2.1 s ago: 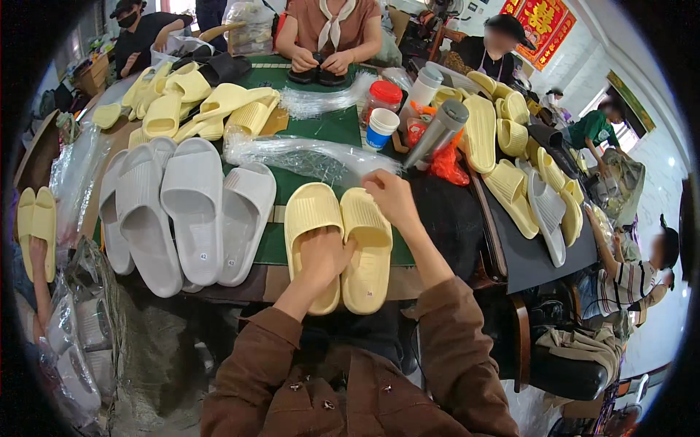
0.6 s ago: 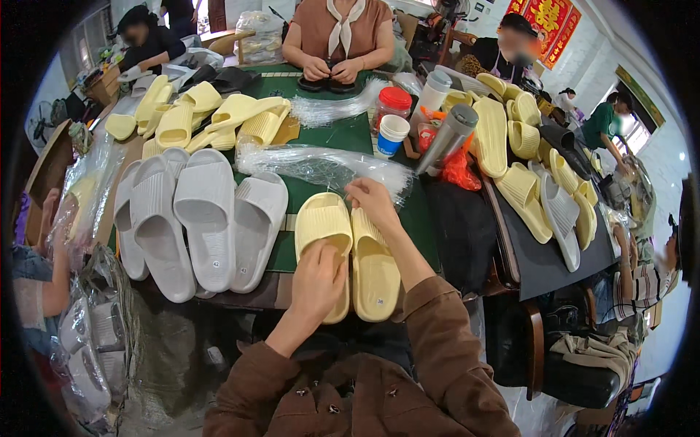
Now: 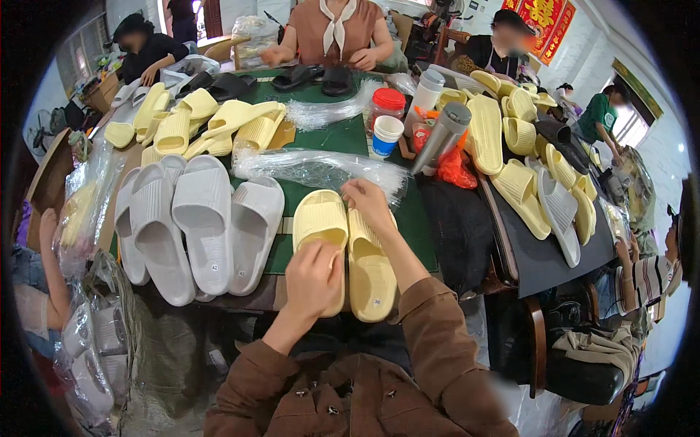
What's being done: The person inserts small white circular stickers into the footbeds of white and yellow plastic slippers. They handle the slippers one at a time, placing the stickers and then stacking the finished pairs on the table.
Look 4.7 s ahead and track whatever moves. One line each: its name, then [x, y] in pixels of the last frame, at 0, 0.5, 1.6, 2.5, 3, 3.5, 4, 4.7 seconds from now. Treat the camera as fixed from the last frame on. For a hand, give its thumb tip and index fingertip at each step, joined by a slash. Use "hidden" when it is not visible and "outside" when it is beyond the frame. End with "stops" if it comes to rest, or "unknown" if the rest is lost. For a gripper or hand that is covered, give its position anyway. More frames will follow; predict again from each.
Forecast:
left hand: [337, 255]/[335, 247] [336, 201]/[333, 200] [339, 189]/[340, 190] [338, 191]/[339, 189] [338, 192]/[339, 185] [337, 190]/[336, 188] [336, 196]/[336, 186] [330, 196]/[331, 178]
right hand: [347, 186]/[343, 189] [351, 182]/[348, 184] [355, 179]/[350, 169] [343, 186]/[337, 184] [345, 185]/[343, 190] [344, 187]/[343, 182] [360, 175]/[350, 179] [547, 204]/[538, 200]

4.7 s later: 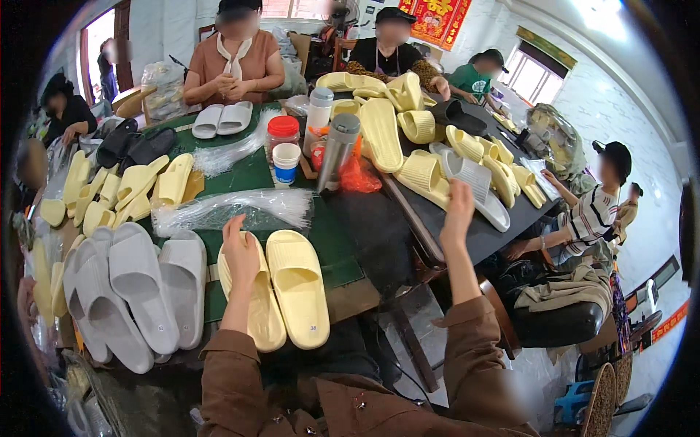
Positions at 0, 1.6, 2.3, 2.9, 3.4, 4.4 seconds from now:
pair of yellow slippers: [276, 288] [276, 288] [276, 288] [270, 287] [278, 284] [142, 264]
pair of grey-white slippers: [477, 186] [454, 202] [441, 181] [454, 213] [439, 221] [441, 224]
left hand: [246, 235]/[243, 217] [247, 234]/[252, 229] [242, 233]/[248, 226] [277, 308]/[272, 283] [298, 295]/[282, 272] [161, 276]/[140, 255]
right hand: [456, 183]/[447, 182] [476, 224]/[480, 210] [462, 179]/[460, 173] [479, 207]/[480, 203] [456, 226]/[457, 212] [459, 230]/[459, 208]

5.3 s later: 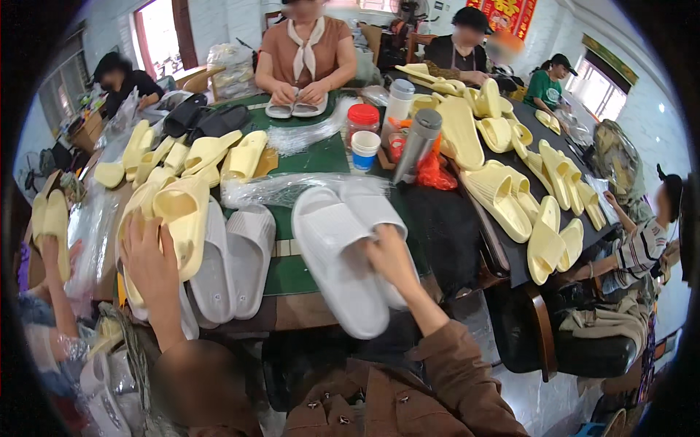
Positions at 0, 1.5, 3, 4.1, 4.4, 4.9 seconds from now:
pair of yellow slippers: [164, 235] [172, 248] stops
pair of grey-white slippers: [352, 249] [352, 252] [352, 253] [351, 268] stops
pair of yellow slippers: [553, 243] [555, 251] [517, 200] [522, 203] stops
left hand: [166, 230]/[159, 217] [349, 275]/[355, 247] [341, 273]/[349, 248] [356, 286]/[357, 266] stops
right hand: [365, 243]/[368, 232] [564, 251]/[569, 236] [545, 200]/[551, 193] [496, 115]/[485, 102] [399, 144]/[387, 138] [376, 198]/[370, 196]

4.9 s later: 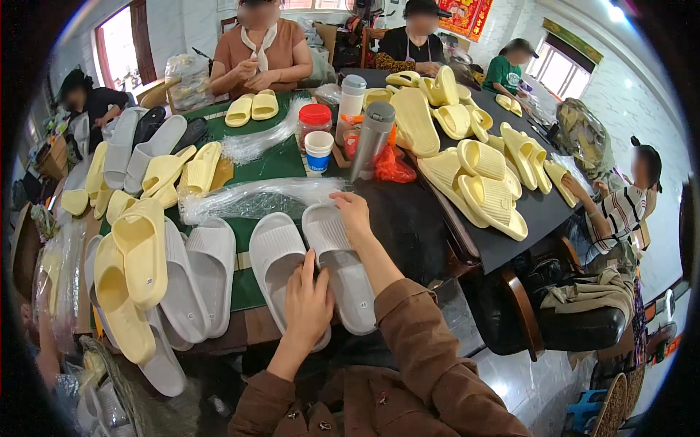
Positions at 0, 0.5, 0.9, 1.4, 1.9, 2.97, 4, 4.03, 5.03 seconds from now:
thin clear plastic tie: hidden [342, 186] [304, 242] [355, 314] [344, 348] [319, 271] [323, 211] [322, 206] [299, 218]
left hand: [326, 291]/[325, 271] [330, 289]/[326, 270] [287, 265]/[300, 255] [249, 278]/[259, 265] [302, 323]/[292, 304] [325, 286]/[292, 257] [331, 271]/[310, 258] [332, 270]/[310, 257] [327, 281]/[307, 263]
right hand: [338, 198]/[332, 196] [348, 188]/[346, 183] [323, 242]/[313, 237] [381, 296]/[373, 303] [362, 284]/[355, 283] [325, 258]/[327, 255] [331, 213]/[328, 207] [328, 205]/[326, 199] [301, 213]/[298, 218]

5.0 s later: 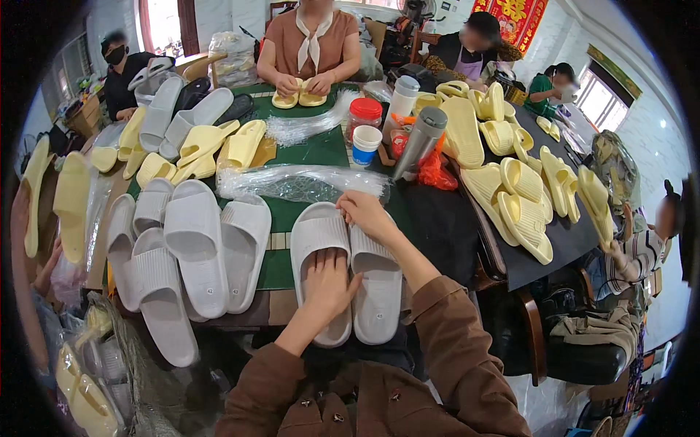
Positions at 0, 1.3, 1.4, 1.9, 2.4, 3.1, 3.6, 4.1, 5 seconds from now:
thin clear plastic tie: [339, 208] [341, 205] [340, 206] [340, 204] [335, 204] [414, 222] hidden hidden hidden
left hand: [358, 274]/[341, 253] [336, 205]/[336, 205] [338, 206]/[337, 208] [339, 209]/[338, 210] [334, 211]/[334, 203] [334, 213]/[330, 191] [335, 211]/[338, 202] [332, 212]/[335, 206] [365, 284]/[368, 251]
right hand: [342, 203]/[338, 208] [347, 205]/[344, 202] [347, 205]/[344, 203] [346, 206]/[341, 199] [344, 205]/[343, 201] [497, 219]/[493, 217] [560, 237]/[567, 227] [522, 206]/[525, 195] [539, 207]/[530, 201]

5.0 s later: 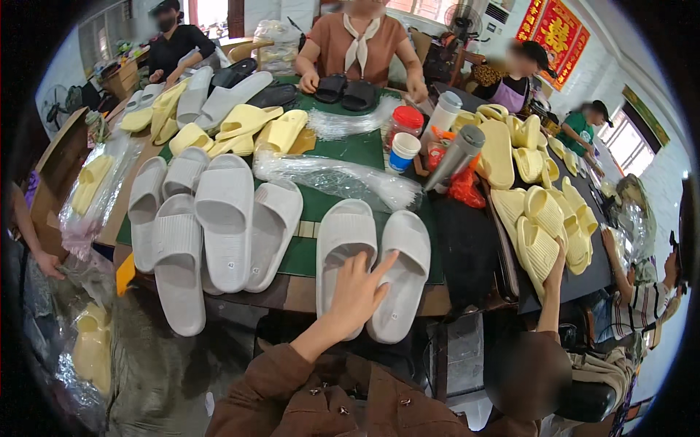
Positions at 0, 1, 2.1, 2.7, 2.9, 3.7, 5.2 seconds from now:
pair of grey-white slippers: [373, 271] [377, 270] [256, 223] [264, 225] [267, 225] [268, 231] [268, 231]
pair of yellow slippers: [541, 238] [559, 245] [381, 252] stops
grey-white slipper: [178, 260] [178, 260] [178, 260] [178, 260] [178, 260] [178, 247] [171, 216]
left hand: [385, 284]/[394, 252] [387, 272]/[387, 252] [286, 235]/[273, 211] [294, 244]/[291, 216] [294, 250]/[292, 230] [197, 277]/[159, 243] [258, 253]/[218, 212]
right hand: [558, 238]/[550, 231] [571, 250]/[573, 237] [383, 251]/[394, 238] stops

